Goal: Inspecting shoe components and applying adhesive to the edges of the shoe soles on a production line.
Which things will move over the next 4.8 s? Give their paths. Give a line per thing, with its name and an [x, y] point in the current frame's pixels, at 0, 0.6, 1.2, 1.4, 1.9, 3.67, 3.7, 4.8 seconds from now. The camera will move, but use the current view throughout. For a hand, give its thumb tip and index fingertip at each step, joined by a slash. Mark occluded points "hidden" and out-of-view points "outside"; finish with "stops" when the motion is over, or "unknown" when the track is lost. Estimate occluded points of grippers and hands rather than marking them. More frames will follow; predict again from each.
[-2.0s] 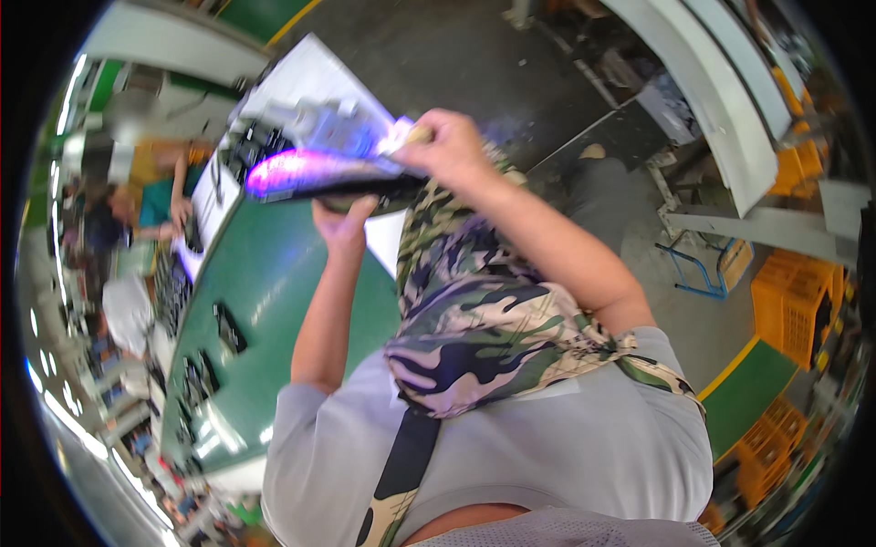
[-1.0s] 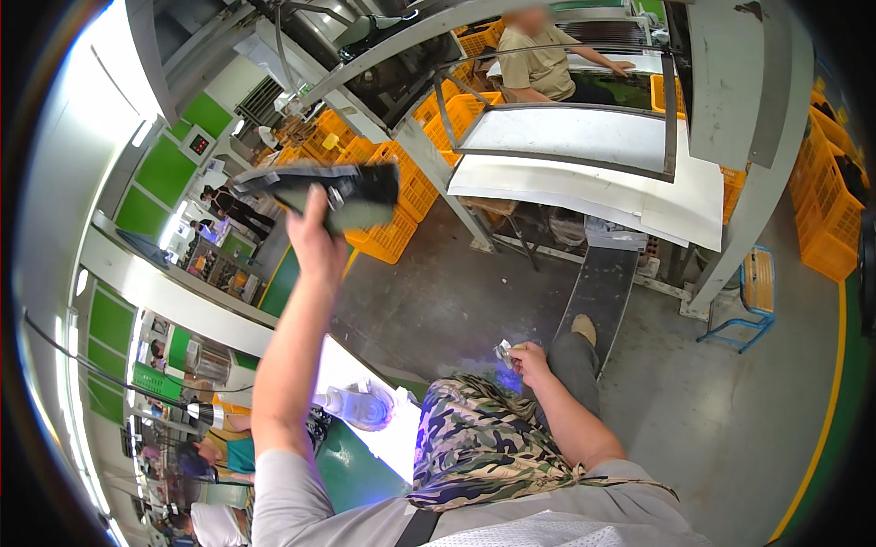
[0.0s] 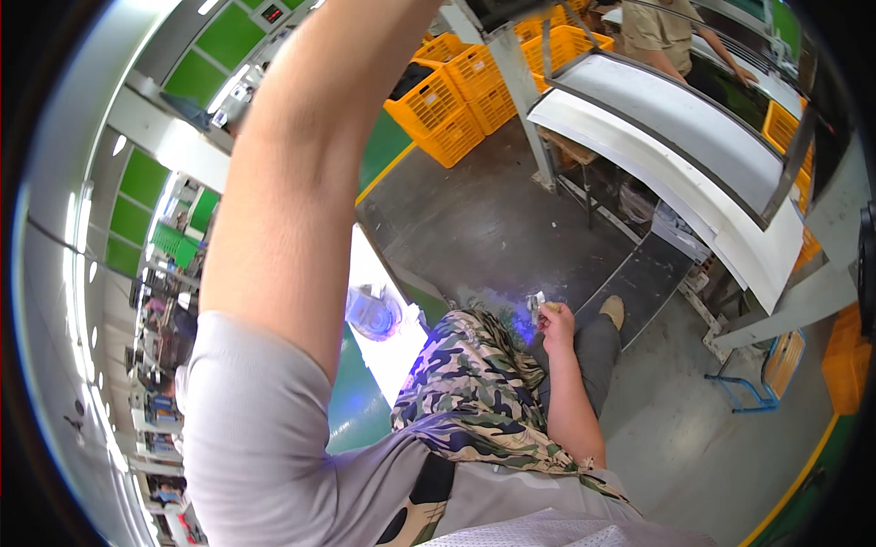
small adhesive brush: [538, 308] [540, 306] [546, 307] [547, 311] [504, 286] [430, 347] stops
left hand: outside [451, 385]/[440, 362] [469, 395]/[471, 370] [471, 392]/[472, 368] [469, 385]/[466, 367] [440, 413]/[434, 387] stops
right hand: [542, 305]/[548, 305] [546, 301]/[548, 300] [549, 302]/[553, 303] [552, 307]/[554, 307] [513, 282]/[510, 278] [432, 338]/[435, 333] stops

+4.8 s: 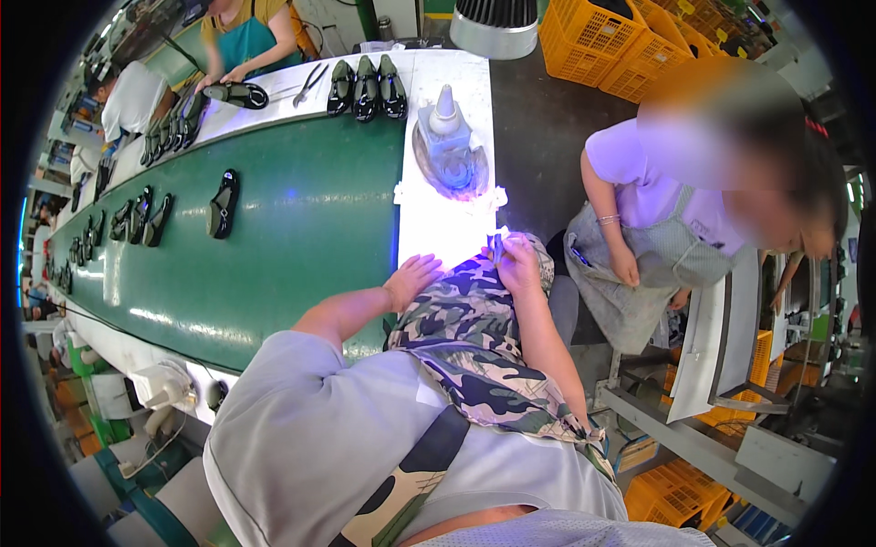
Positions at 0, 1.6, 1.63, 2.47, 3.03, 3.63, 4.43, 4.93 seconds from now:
small adhesive brush: [498, 245] [494, 251] [497, 251] [497, 250] [499, 251] [507, 252] [486, 191] [462, 189]
glossy black shoe on a last: hidden [304, 206] [304, 206] [304, 206] [304, 206] [283, 204] [317, 219] [324, 261]
left hand: [426, 299]/[443, 269] [447, 199]/[447, 202] [450, 197]/[449, 202] [441, 205]/[439, 210] [440, 243]/[438, 245] [297, 209]/[274, 208] [331, 237]/[333, 219] [353, 284]/[324, 251]
right hand: [507, 242]/[509, 235] [504, 249]/[510, 247] [504, 250]/[510, 248] [504, 251]/[511, 249] [509, 251]/[513, 250] [516, 250]/[519, 245] [494, 189]/[498, 189] [470, 185]/[470, 184]

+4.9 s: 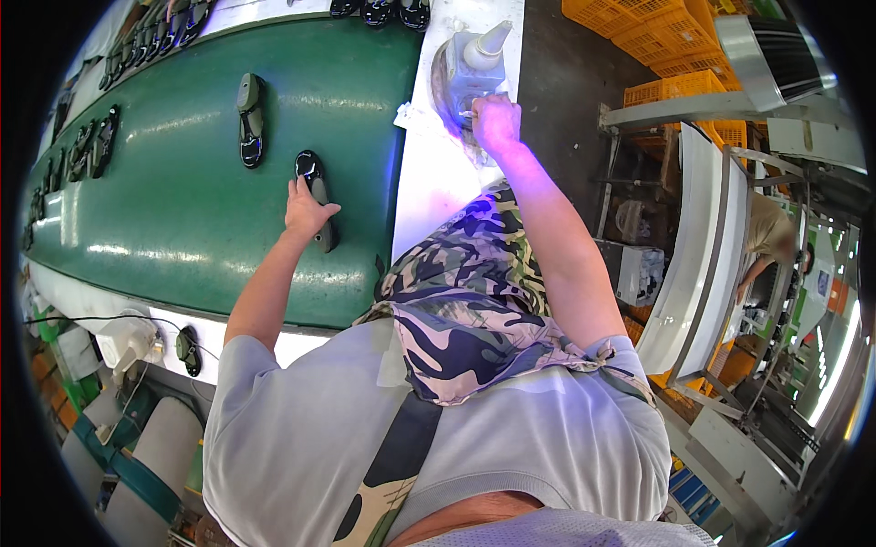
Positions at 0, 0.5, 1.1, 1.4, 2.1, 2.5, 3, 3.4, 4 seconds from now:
small adhesive brush: [469, 115] [476, 117] [543, 124] [540, 107] [518, 133] [542, 142] [542, 112] [518, 122] [480, 178]
glossy black shoe on a last: [316, 198] [333, 207] [584, 217] [650, 314] [633, 284] [631, 273] [676, 349] [680, 369] [586, 270]
left hand: [332, 209]/[300, 172] [316, 207]/[313, 202] [427, 127]/[430, 90] [451, 157]/[476, 132] [440, 143]/[476, 117] [424, 151]/[462, 114] [421, 218]/[440, 164] [433, 218]/[450, 173] [420, 157]/[433, 145]
right hand: [479, 112]/[479, 111] [487, 113]/[489, 113] [548, 123]/[555, 126] [544, 106]/[555, 105] [527, 129]/[536, 124] [539, 143]/[551, 135] [539, 116]/[552, 116] [520, 122]/[535, 126] [478, 185]/[495, 178]

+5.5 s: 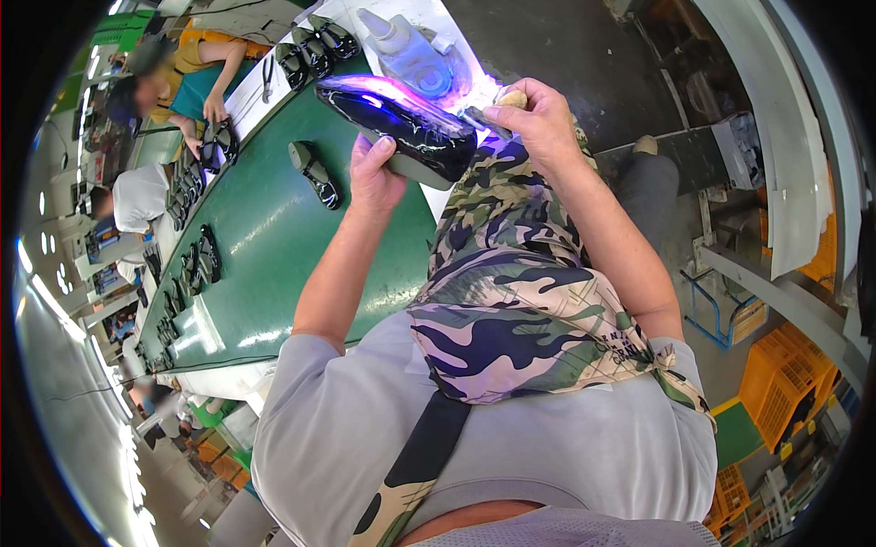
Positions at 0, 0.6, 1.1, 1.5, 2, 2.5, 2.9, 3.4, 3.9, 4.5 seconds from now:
small adhesive brush: [493, 115] [532, 96] [543, 85] [627, 90] [614, 122] [615, 123] [622, 128] [638, 117] [647, 111] [598, 91]
glossy black shoe on a last: [400, 130] [418, 101] [442, 85] [508, 44] hidden hidden hidden hidden hidden hidden
glossy black shoe on a last: [315, 175] [315, 175] [315, 175] [315, 175] [315, 175] [315, 175] [315, 175] [315, 175] [346, 163] [366, 219]
left hand: [388, 139]/[392, 110] [414, 121]/[403, 83] [420, 98]/[419, 64] [484, 61]/[473, 22] unknown
right hand: [487, 111]/[497, 104] [529, 98]/[538, 91] [538, 81]/[550, 78] [627, 91]/[631, 97] [616, 119]/[619, 126] [618, 118]/[621, 125] [632, 122]/[633, 126] [648, 113]/[642, 113] [657, 106]/[654, 104] [604, 85]/[606, 85]

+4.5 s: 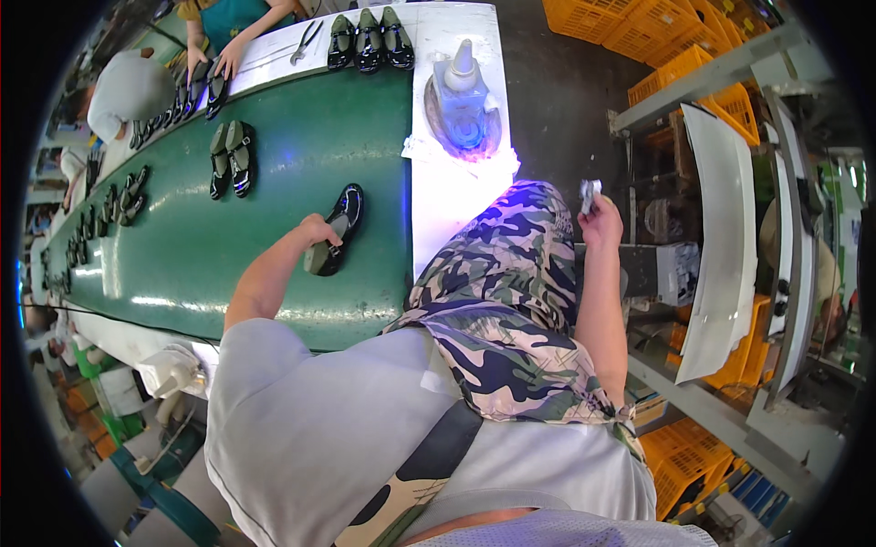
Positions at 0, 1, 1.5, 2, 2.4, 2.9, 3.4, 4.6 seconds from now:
small adhesive brush: [590, 196] [537, 118] [532, 146] [535, 126] [527, 162] [551, 145] [553, 132] [520, 210]
glossy black shoe on a last: [335, 230] [567, 229] [571, 217] [574, 222] [565, 213] [542, 192] [537, 207] [532, 217]
left hand: [339, 240]/[329, 231] [466, 177]/[479, 150] [470, 168]/[486, 139] [480, 175]/[496, 145] [468, 166]/[486, 139] [459, 210]/[471, 165] [463, 231]/[477, 187] [446, 172]/[463, 175]
right hand: [597, 193]/[598, 194] [532, 121]/[544, 115] [531, 141]/[539, 136] [536, 126]/[545, 122] [527, 159]/[536, 154] [546, 145]/[558, 141] [547, 131]/[560, 130] [521, 217]/[539, 213]

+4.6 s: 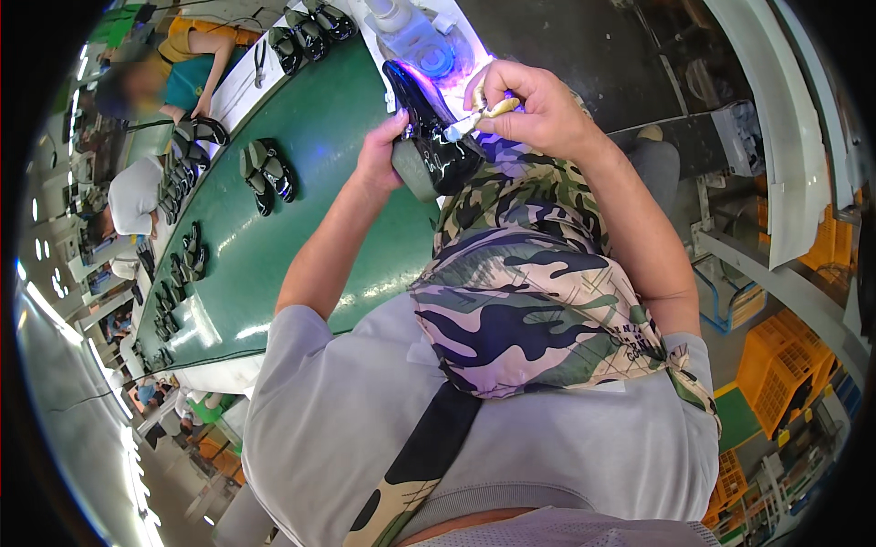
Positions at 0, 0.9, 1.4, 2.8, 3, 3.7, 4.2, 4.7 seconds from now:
small adhesive brush: [478, 118] [494, 88] [475, 84] [592, 75] [637, 85] [625, 107] stops
glossy black shoe on a last: [428, 133] [416, 126] [417, 118] [454, 54] [522, 16] hidden hidden hidden
left hand: [407, 110]/[434, 104] [385, 112]/[434, 97] [381, 107]/[427, 93] [469, 78]/[440, 29] [534, 30]/outside unknown
right hand: [484, 125]/[504, 112] [494, 93]/[508, 84] [476, 77]/[486, 72] [592, 73]/[598, 74] [642, 84]/[645, 91] [632, 100]/[633, 108] [628, 100]/[630, 107] [635, 103]/[637, 109]

